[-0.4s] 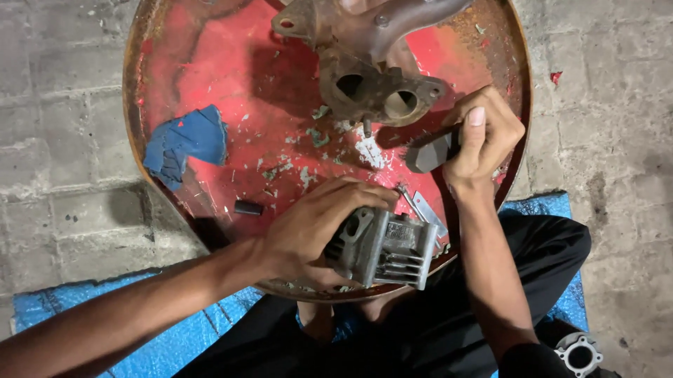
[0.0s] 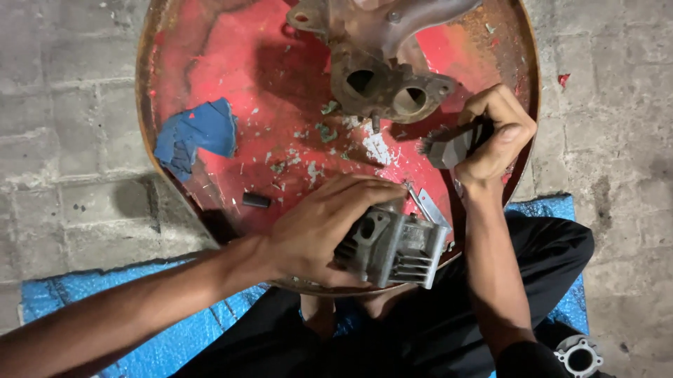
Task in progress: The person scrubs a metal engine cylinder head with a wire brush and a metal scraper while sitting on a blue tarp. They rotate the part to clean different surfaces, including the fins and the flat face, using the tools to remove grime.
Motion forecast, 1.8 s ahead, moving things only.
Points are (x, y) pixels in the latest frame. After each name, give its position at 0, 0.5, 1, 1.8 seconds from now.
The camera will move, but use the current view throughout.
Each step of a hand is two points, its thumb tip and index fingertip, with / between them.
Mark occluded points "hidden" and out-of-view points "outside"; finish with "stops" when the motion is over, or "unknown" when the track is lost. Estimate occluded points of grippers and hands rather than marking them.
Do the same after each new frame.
finned metal cylinder head: (391, 248) (387, 238) (389, 236) (378, 235)
black-handled wire brush: (455, 145) (461, 133) (454, 129) (440, 199)
left hand: (375, 282)/(400, 196) (378, 285)/(391, 183) (387, 277)/(397, 200) (395, 272)/(397, 200)
right hand: (514, 133)/(462, 127) (495, 154)/(471, 118) (481, 111)/(436, 115) (421, 242)/(431, 235)

